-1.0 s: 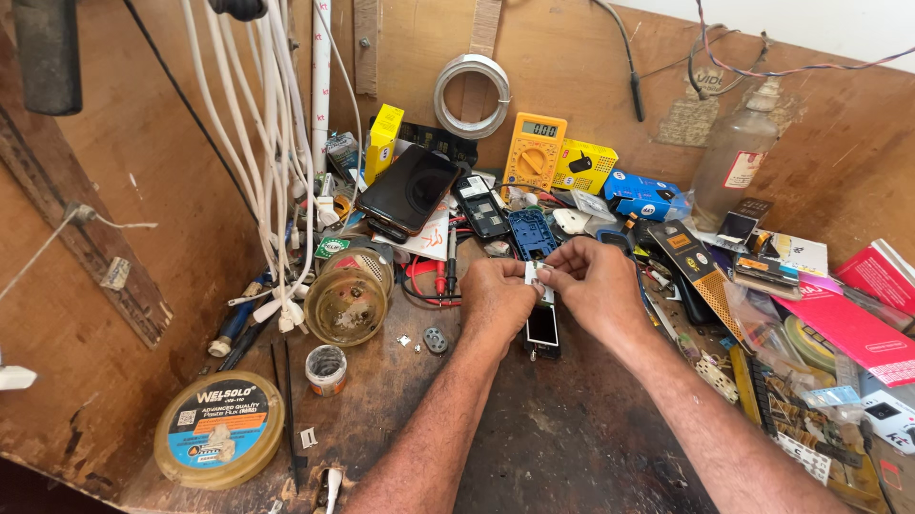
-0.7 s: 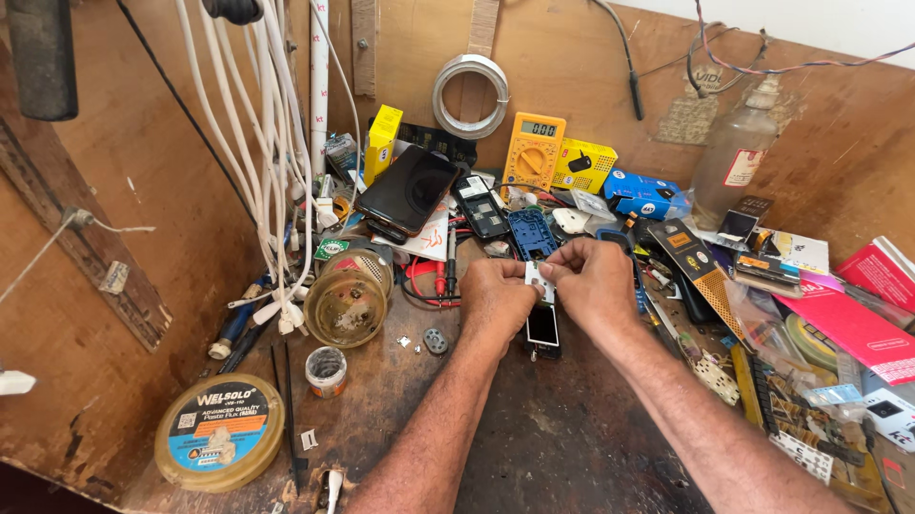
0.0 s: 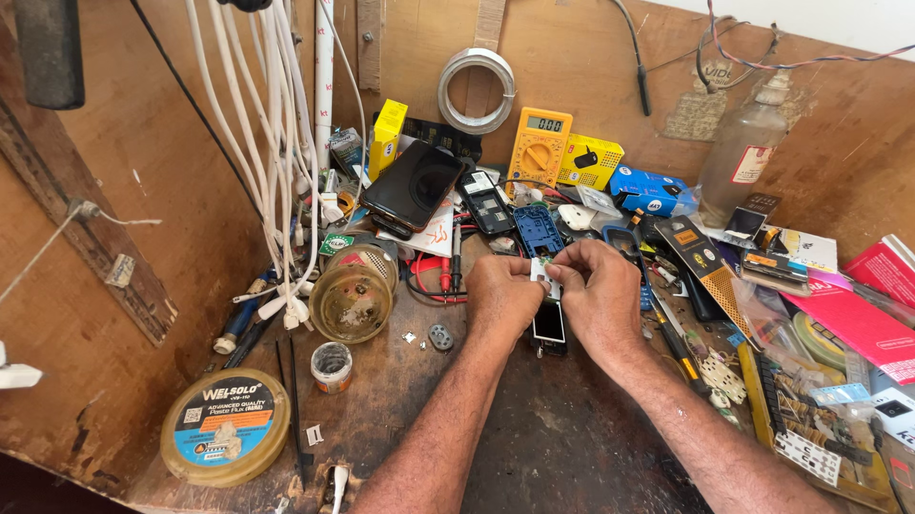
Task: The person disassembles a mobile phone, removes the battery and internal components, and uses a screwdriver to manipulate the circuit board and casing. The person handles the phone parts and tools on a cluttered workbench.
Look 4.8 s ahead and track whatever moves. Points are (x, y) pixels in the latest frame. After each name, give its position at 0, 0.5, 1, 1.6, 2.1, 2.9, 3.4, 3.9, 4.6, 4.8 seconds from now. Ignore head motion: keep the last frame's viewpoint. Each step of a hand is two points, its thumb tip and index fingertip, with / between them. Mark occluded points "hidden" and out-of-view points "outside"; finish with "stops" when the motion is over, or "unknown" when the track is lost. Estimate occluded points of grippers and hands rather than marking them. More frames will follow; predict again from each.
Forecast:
phone circuit board with screen: (548, 303) (548, 304) (549, 303) (547, 304) (547, 305) (539, 309) (528, 307) (524, 309) (525, 313) (523, 316)
right hand: (557, 268)/(563, 271) (555, 272)/(556, 268) (561, 271)/(559, 270) (558, 275)/(556, 270) (572, 286)/(588, 240) (574, 292)/(579, 255) (635, 282)/(636, 272) (650, 323)/(654, 318) (625, 309)/(630, 307) (606, 312)/(627, 314)

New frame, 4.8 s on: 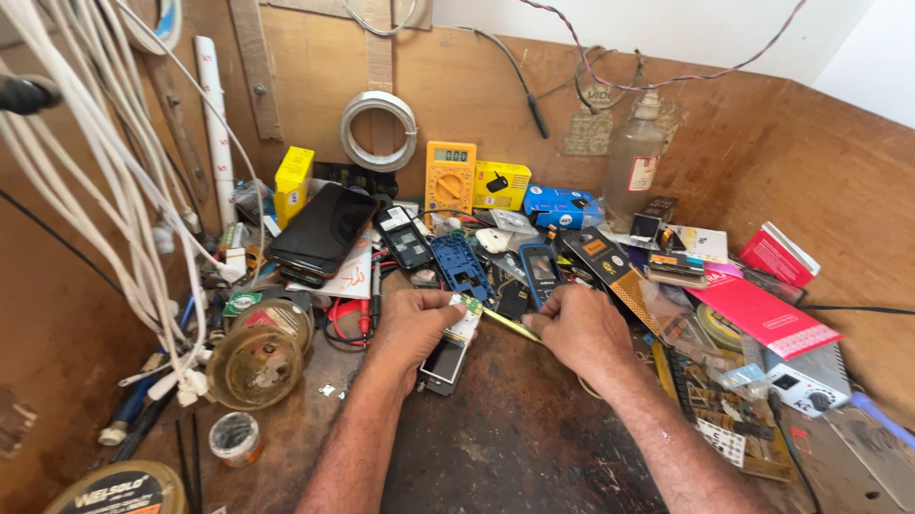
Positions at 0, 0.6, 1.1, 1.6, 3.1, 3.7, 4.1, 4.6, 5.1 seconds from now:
left hand: (464, 306)/(471, 307) (469, 308)/(468, 299) (470, 309)/(467, 298) (470, 307)/(467, 299) (473, 310)/(472, 298) (474, 309)/(471, 295) (474, 310)/(469, 296) (475, 311)/(470, 300) (474, 312)/(466, 285)
right hand: (529, 325)/(550, 324) (537, 325)/(549, 322) (537, 317)/(546, 311) (559, 313)/(553, 309) (488, 310)/(490, 310) (487, 311)/(489, 309) (483, 310)/(485, 311) (482, 307)/(484, 306) (484, 305)/(485, 300)

